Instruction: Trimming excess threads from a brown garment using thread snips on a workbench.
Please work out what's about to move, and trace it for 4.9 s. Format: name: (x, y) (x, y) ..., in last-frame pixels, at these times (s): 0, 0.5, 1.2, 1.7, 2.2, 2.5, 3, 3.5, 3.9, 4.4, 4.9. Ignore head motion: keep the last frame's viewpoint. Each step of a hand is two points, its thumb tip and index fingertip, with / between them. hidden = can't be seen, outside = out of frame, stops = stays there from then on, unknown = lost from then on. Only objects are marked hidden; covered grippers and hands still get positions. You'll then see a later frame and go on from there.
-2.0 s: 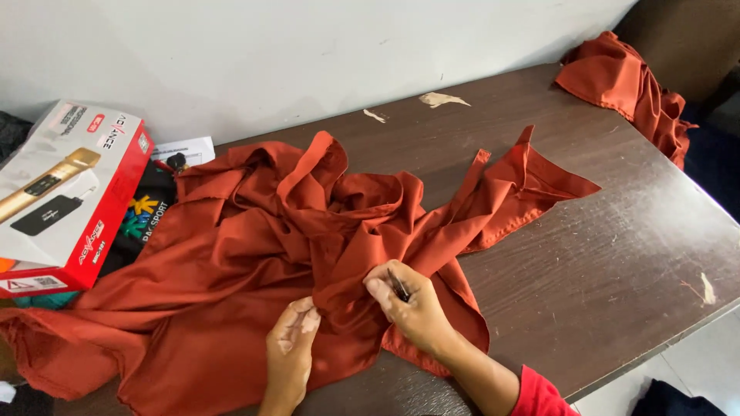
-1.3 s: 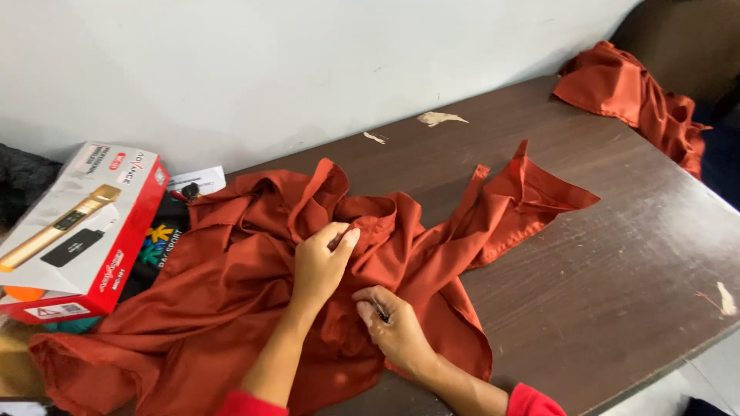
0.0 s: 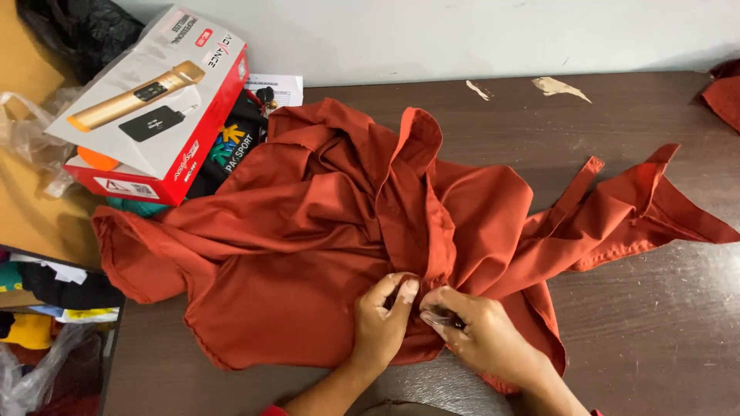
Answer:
black metal thread snips: (446, 318) (446, 286) (449, 292) (447, 289) (450, 298) (442, 332) (447, 298) (448, 300) (452, 298) (455, 301) (467, 313)
left hand: (411, 283)/(418, 278) (408, 284)/(416, 288) (415, 288)/(421, 293) (414, 288)/(419, 297) (411, 284)/(419, 294) (390, 267)/(396, 282) (391, 269)/(398, 281) (400, 275)/(408, 282) (412, 287)/(403, 310) (422, 297)/(419, 317) (405, 280)/(406, 298)
right hand: (427, 319)/(424, 311) (438, 289)/(446, 274) (437, 290)/(437, 278) (435, 292)/(440, 278) (432, 305)/(436, 286) (420, 332)/(422, 330) (429, 302)/(443, 285) (434, 297)/(442, 290) (441, 301)/(438, 295) (449, 293)/(442, 289) (437, 322)/(431, 314)

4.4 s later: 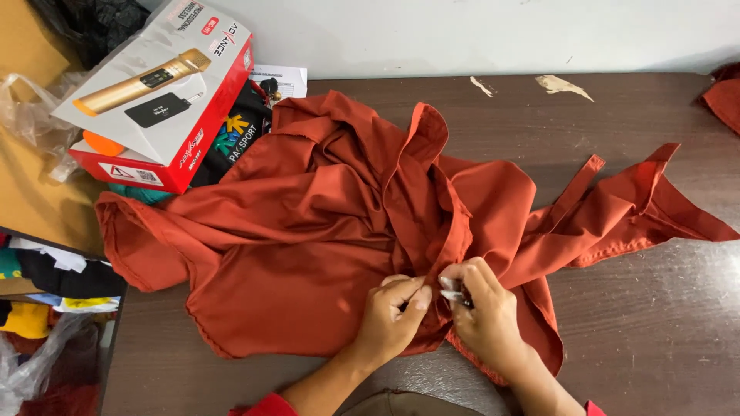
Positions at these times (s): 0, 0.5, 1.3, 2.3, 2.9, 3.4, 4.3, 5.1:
rust-brown garment: (363, 229) (363, 231) (364, 231) (365, 234) (364, 236) (364, 238) (365, 241) (367, 248)
black metal thread snips: (457, 294) (470, 304) (511, 268) (478, 273) (466, 288) (473, 284) (450, 315) (476, 271)
left hand: (425, 288)/(421, 309) (408, 272)/(408, 290) (418, 283)/(422, 284) (424, 283)/(413, 301) (425, 286)/(430, 285) (429, 296)/(429, 289) (414, 276)/(413, 288) (435, 303)/(434, 273)
right hand: (451, 285)/(445, 281) (439, 313)/(434, 306) (482, 259)/(475, 259) (449, 267)/(446, 271) (444, 282)/(441, 292) (450, 276)/(443, 277) (419, 317)/(431, 329) (446, 267)/(444, 269)

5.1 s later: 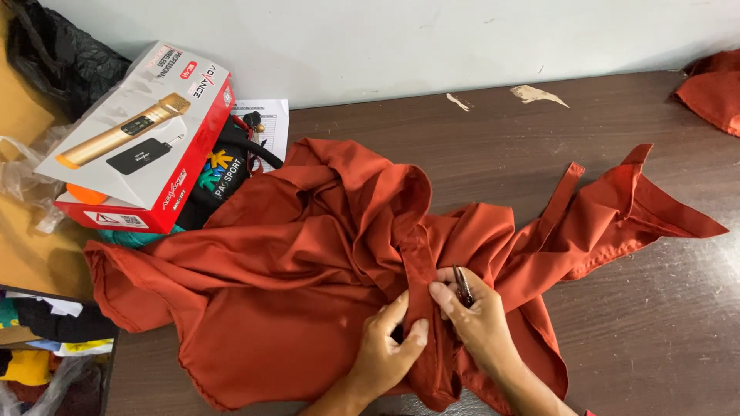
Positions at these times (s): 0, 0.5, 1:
black metal thread snips: (462, 287) (449, 305) (460, 295)
left hand: (423, 323)/(421, 291) (418, 307)/(426, 306) (409, 304)/(417, 304)
right hand: (432, 285)/(432, 286) (441, 309)/(449, 317) (437, 297)/(432, 300)

